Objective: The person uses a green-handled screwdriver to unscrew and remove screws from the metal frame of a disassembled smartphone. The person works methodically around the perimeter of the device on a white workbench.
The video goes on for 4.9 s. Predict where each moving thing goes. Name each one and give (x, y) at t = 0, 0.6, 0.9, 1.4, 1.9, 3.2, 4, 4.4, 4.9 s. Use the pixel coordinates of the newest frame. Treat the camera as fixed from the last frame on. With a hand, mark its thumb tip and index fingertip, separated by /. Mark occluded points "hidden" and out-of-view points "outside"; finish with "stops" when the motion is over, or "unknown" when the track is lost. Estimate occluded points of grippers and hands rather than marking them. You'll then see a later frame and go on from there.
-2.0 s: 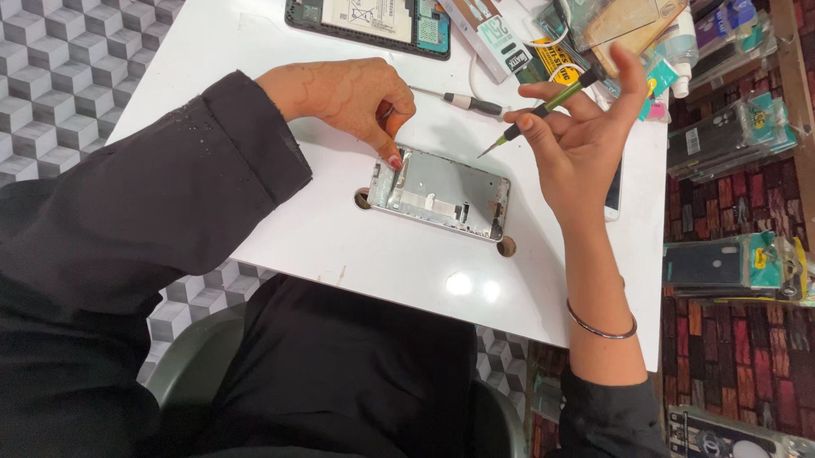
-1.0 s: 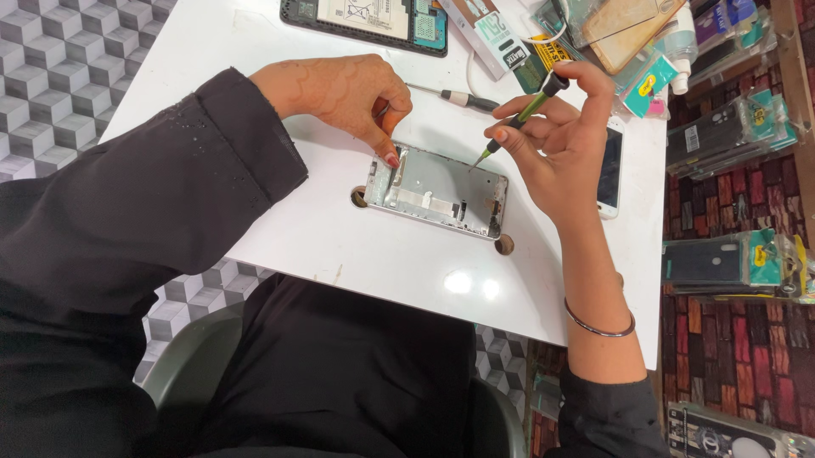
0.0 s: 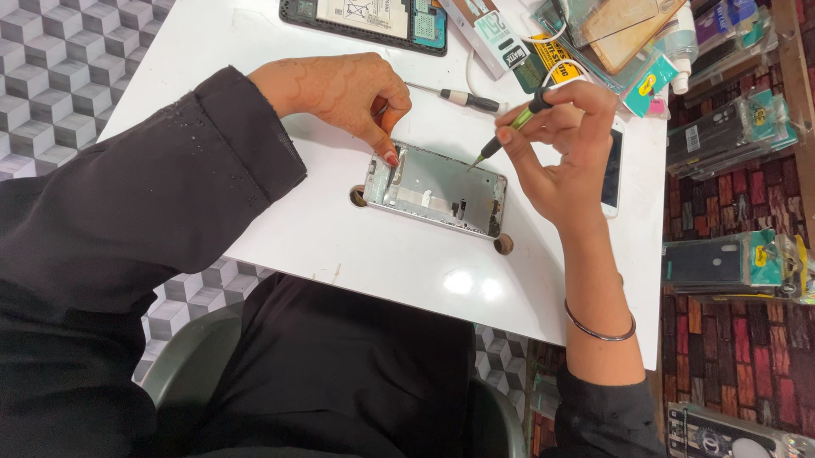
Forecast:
left hand: (391, 164)/(368, 133) (391, 163)/(368, 132) (391, 163)/(368, 131) (391, 163)/(368, 132) (391, 163)/(368, 132) (386, 177)/(386, 140) (388, 186)/(386, 140) stops
right hand: (502, 129)/(554, 100) (495, 133)/(547, 93) (496, 134)/(542, 101) (491, 126)/(545, 91) (488, 131)/(554, 91) (489, 140)/(542, 108) (485, 137)/(551, 96) (501, 136)/(528, 115) (498, 133)/(550, 85)

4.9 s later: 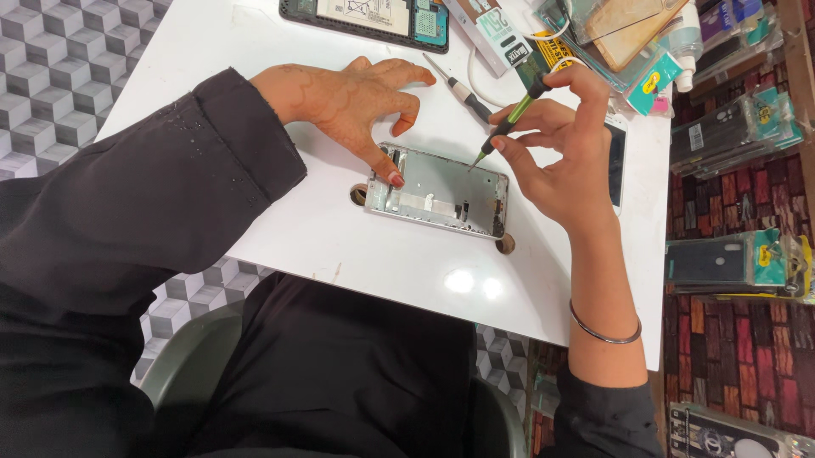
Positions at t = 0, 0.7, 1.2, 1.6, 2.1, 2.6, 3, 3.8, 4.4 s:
left hand: (393, 189)/(387, 138) (389, 187)/(425, 114) stops
right hand: (499, 132)/(551, 84) (499, 126)/(557, 84) (494, 132)/(560, 81) (503, 128)/(560, 93) (511, 123)/(550, 92) (498, 130)/(560, 91) (506, 125)/(549, 95) (521, 120)/(560, 109) (505, 129)/(565, 115)

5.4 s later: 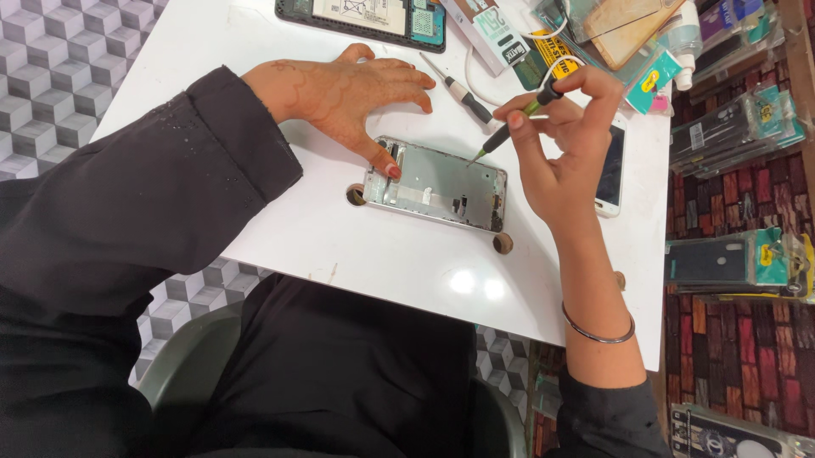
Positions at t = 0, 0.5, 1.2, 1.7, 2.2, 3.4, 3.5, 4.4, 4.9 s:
green-handled screwdriver: (513, 123) (514, 125) (544, 104) (530, 133) (593, 107) (536, 121) (531, 121) (467, 155) (470, 148)
right hand: (517, 114)/(559, 94) (486, 124)/(561, 89) (527, 115)/(540, 101) (521, 143)/(522, 137) (586, 104)/(591, 98) (525, 119)/(532, 116) (513, 121)/(520, 121) (458, 162)/(453, 147) (449, 154)/(458, 144)

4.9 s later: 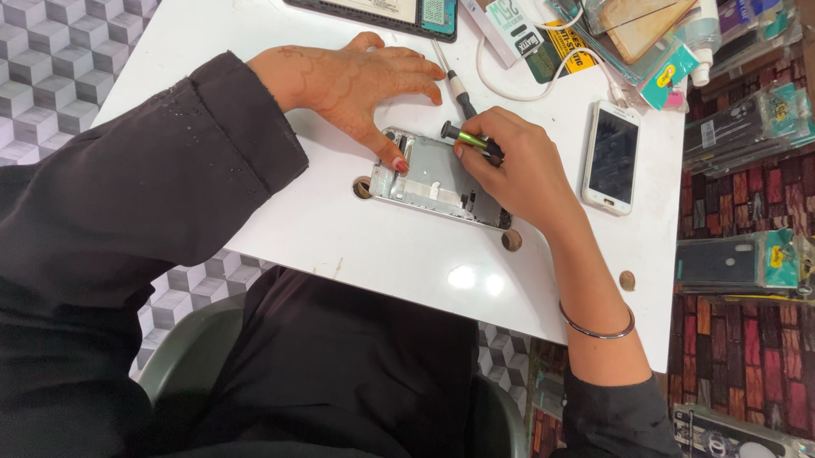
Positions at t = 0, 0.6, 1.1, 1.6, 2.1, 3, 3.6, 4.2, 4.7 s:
green-handled screwdriver: (479, 142) (486, 137) (539, 100) (515, 109) stops
right hand: (457, 148)/(467, 138) (459, 148)/(468, 139) (534, 92)/(533, 91) (517, 101)/(570, 81) (514, 104)/(564, 85) (512, 106)/(562, 92) stops

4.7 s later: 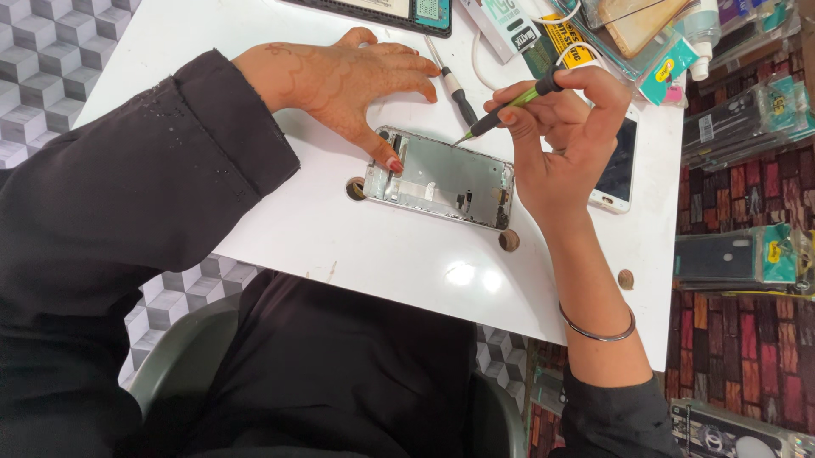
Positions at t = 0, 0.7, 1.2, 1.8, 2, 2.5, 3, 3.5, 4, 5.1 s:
right hand: (509, 103)/(559, 89) (507, 103)/(557, 89) (506, 103)/(556, 89) (509, 107)/(561, 89) (509, 108)/(559, 91) (507, 106)/(558, 91) (508, 107)/(558, 93) (502, 112)/(545, 85) (490, 116)/(545, 82) (478, 122)/(537, 93)

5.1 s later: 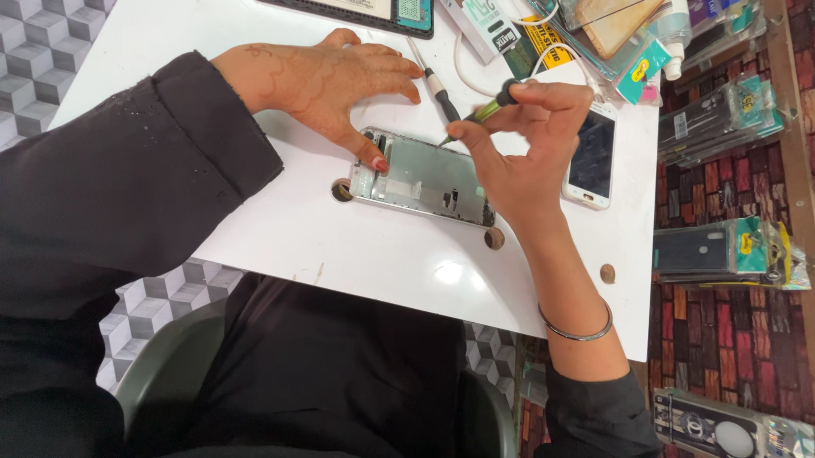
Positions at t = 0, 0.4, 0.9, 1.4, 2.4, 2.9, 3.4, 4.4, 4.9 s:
green-handled screwdriver: (480, 116) (481, 113) (483, 112) (479, 102) (510, 94) (516, 118) (500, 107) (438, 149) (461, 129)
black and white screwdriver: (437, 88) (437, 88) (431, 89) (416, 81) stops
left hand: (373, 176)/(411, 101) (390, 150)/(406, 99) (403, 98)/(423, 69) (385, 83)/(397, 64) (386, 198)/(409, 144) (391, 197)/(404, 138) (396, 199)/(414, 150) (377, 184)/(412, 121) (376, 184)/(384, 138)
right hand: (461, 120)/(517, 91) (467, 116)/(517, 83) (471, 110)/(520, 79) (484, 108)/(522, 75) (508, 92)/(578, 58) (495, 131)/(499, 118) (496, 113)/(495, 111) (426, 155)/(436, 106) (444, 129)/(449, 118)

